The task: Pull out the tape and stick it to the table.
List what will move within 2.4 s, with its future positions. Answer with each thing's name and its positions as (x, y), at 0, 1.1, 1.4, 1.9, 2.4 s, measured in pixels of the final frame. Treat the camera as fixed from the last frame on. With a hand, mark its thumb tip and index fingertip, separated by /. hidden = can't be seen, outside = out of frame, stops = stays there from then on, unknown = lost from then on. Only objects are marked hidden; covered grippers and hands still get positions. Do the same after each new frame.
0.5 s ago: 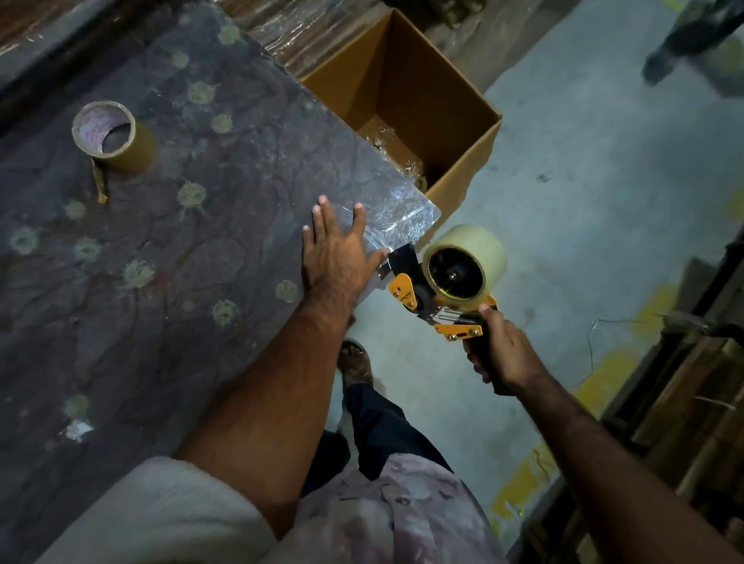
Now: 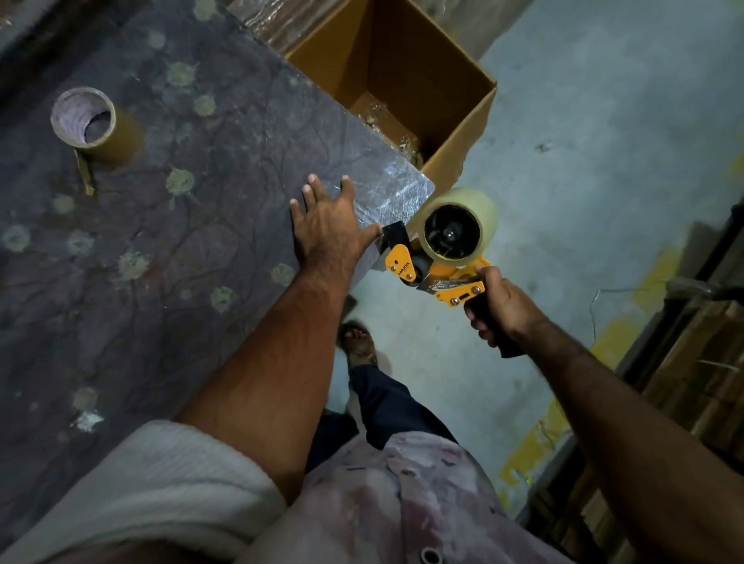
yellow and black tape dispenser with clear tape roll: (448, 258) (339, 140) (159, 114) (215, 159) (215, 151)
left hand: (383, 226)/(341, 175) (205, 210)/(199, 218) (76, 226)/(87, 246) (88, 257)/(99, 278) (129, 243)/(140, 262)
right hand: (478, 265)/(474, 316) (380, 148)/(332, 231) (203, 167)/(233, 188) (252, 199)/(279, 175) (255, 194)/(277, 174)

